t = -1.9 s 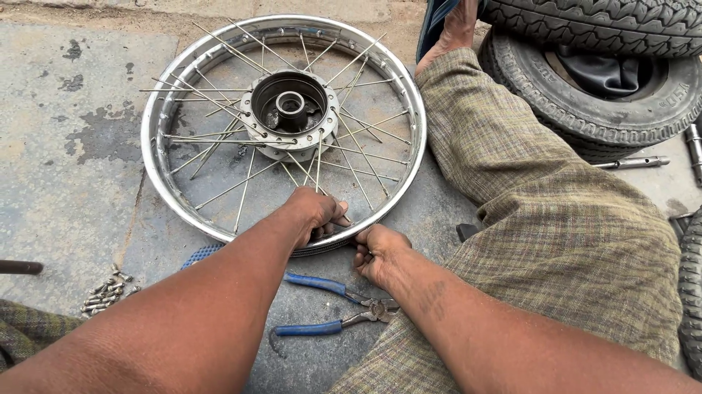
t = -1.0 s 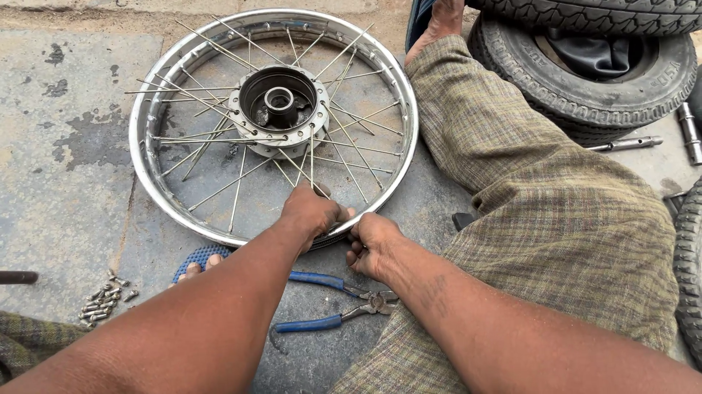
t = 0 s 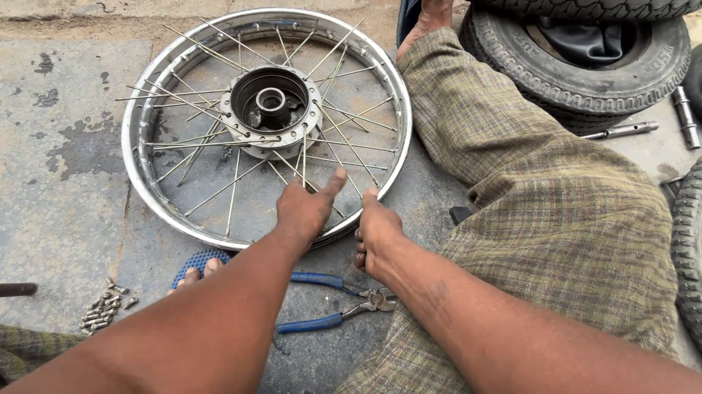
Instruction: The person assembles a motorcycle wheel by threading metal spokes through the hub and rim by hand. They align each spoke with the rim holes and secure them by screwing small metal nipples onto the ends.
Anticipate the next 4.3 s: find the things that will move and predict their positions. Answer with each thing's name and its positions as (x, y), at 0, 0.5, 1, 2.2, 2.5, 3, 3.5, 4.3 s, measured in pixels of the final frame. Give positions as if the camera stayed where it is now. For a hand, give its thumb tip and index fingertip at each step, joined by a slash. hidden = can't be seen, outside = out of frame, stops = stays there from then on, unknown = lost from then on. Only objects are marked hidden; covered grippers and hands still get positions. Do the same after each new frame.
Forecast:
chrome spoked motorcycle wheel: (268, 128) (305, 130) (290, 123) (292, 127) (294, 121) stops
left hand: (350, 185)/(306, 195) (356, 195)/(350, 207) (363, 190)/(354, 200) (363, 194)/(354, 209) (361, 205)/(340, 196) (358, 213)/(358, 204) (371, 216)/(372, 204) (374, 211)/(373, 200)
right hand: (379, 192)/(363, 219) (395, 200)/(410, 204) (369, 243)/(360, 242) (366, 233)/(361, 231) (368, 220)/(363, 218) (344, 176)/(374, 176) (347, 177)/(380, 178) (346, 174)/(381, 175)

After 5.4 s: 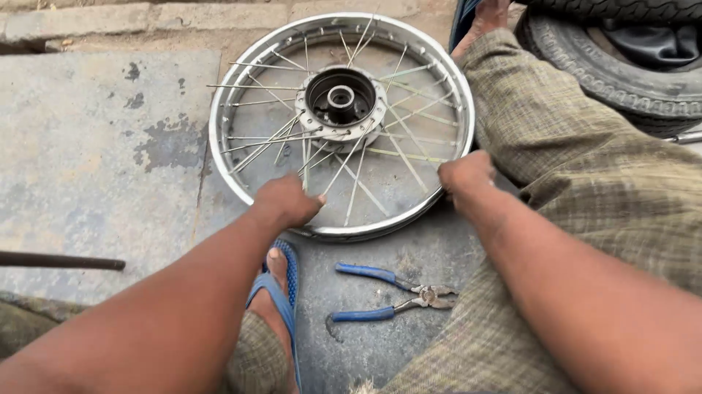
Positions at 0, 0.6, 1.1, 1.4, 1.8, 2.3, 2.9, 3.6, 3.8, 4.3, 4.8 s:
chrome spoked motorcycle wheel: (341, 124) (342, 129) (334, 132) (331, 135) (335, 131) (336, 130) (334, 133) (334, 135) (344, 140) (354, 132) (330, 131)
handful of small metal spoke nipples: hidden hidden hidden hidden hidden hidden hidden hidden (187, 265) (437, 192) (454, 185)
left hand: (323, 202)/(293, 192) (289, 169)/(282, 161) (373, 145)/(389, 173) (360, 180)/(353, 196) (188, 273)/(165, 282) (185, 255)/(175, 249) (171, 276)/(158, 286) (173, 271)/(151, 263) (186, 254)/(177, 255) (392, 161)/(372, 171) (372, 169)/(358, 175)
right hand: (446, 172)/(461, 168) (379, 175)/(377, 171) (374, 202)/(387, 203) (380, 203)/(404, 207) (375, 179)/(396, 183) (377, 218)/(405, 214) (379, 218)/(395, 211) (374, 224)/(387, 214) (368, 222)/(382, 213) (433, 169)/(427, 173) (455, 189)/(443, 187)

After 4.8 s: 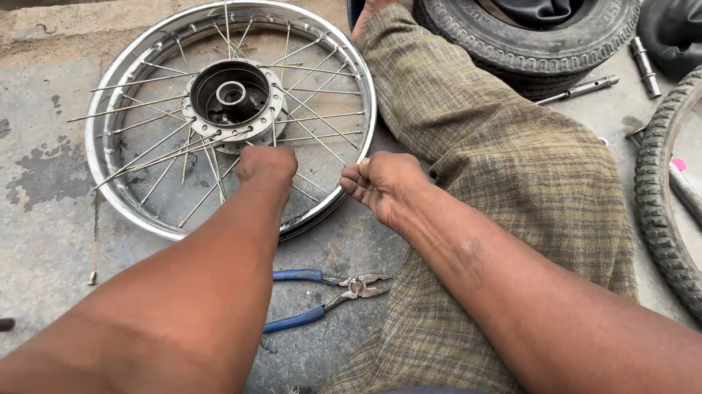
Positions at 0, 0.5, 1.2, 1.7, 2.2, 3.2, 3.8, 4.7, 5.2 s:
handful of small metal spoke nipples: (364, 164) (345, 191) hidden hidden hidden hidden hidden hidden hidden
left hand: (283, 156)/(271, 164) (309, 166)/(318, 176) (315, 171)/(321, 179) (313, 170)/(318, 179) (334, 170)/(318, 182) (331, 176)/(297, 169) (309, 164)/(300, 154) (325, 188)/(323, 186) (331, 187)/(313, 187)
right hand: (365, 167)/(355, 166) (346, 191)/(338, 194) (344, 191)/(336, 187) (341, 190)/(333, 191) (342, 185)/(329, 186) (339, 182)/(328, 185) (341, 187)/(327, 187) (343, 191)/(336, 192) (334, 186)/(332, 195)

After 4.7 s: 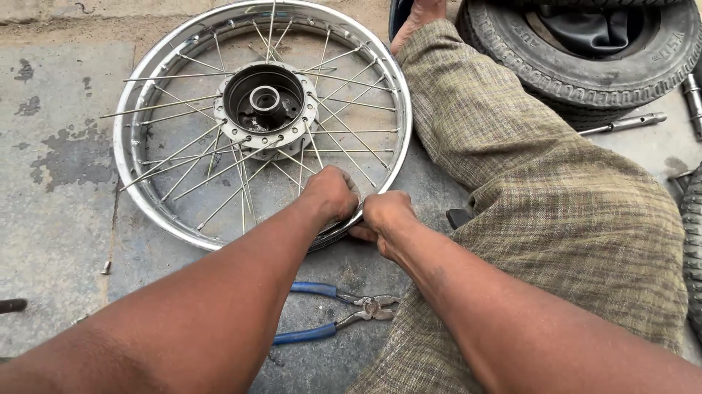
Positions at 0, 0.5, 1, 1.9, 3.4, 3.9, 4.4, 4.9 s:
left hand: (353, 199)/(351, 197) (359, 199)/(340, 196) (360, 199)/(348, 194) (361, 197)/(340, 203) (327, 185)/(308, 198) stops
right hand: (372, 205)/(364, 204) (363, 199)/(360, 208) (362, 208)/(355, 214) (356, 215)/(353, 223) (342, 267)/(334, 280) (343, 237)/(336, 239) (338, 239)/(330, 235) (330, 244)/(325, 244)

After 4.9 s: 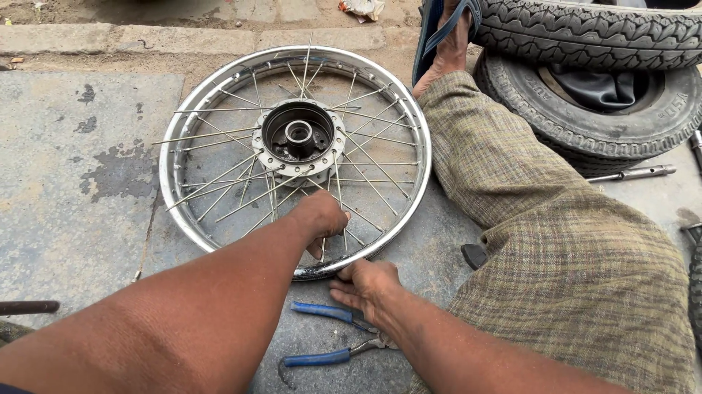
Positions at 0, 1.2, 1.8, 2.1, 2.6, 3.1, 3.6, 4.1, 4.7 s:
left hand: (350, 215)/(328, 227) (342, 221)/(330, 229) (346, 221)/(326, 226) (347, 247)/(348, 233) (360, 255)/(358, 248) (355, 253)/(351, 249) (354, 253)/(351, 249) (361, 247)/(364, 241) (374, 253)/(370, 250)
right hand: (345, 272)/(340, 271) (350, 269)/(344, 266) (359, 258)/(352, 255) (359, 200)/(379, 193) (342, 207)/(366, 211) (340, 207)/(363, 209) (341, 205)/(362, 207) (350, 134)/(370, 133) (356, 134)/(371, 129)

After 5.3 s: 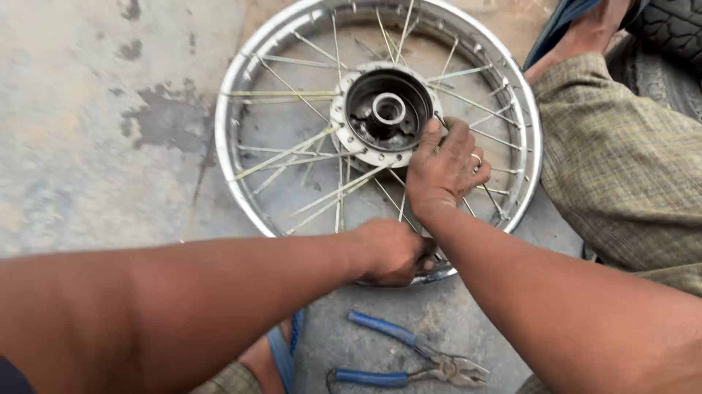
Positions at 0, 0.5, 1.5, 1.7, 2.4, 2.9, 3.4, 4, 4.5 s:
chrome spoked motorcycle wheel: (380, 138) (346, 147) (364, 157) (376, 154) (363, 147) (362, 146) (378, 157) (361, 148) (354, 149)
left hand: (429, 269)/(424, 259) (155, 218)/(126, 212) (307, 196)/(295, 166) (339, 225)/(327, 226) (296, 189)/(268, 170) (249, 166)/(277, 144) (381, 205)/(369, 220) (392, 233)/(387, 234) (421, 231)/(424, 246)
right hand: (432, 125)/(448, 123) (442, 143)/(445, 152) (408, 227)/(393, 211) (381, 223)/(387, 232) (382, 229)/(401, 239) (378, 225)/(398, 240) (353, 258)/(377, 283) (456, 231)/(450, 248) (441, 256)/(432, 259)

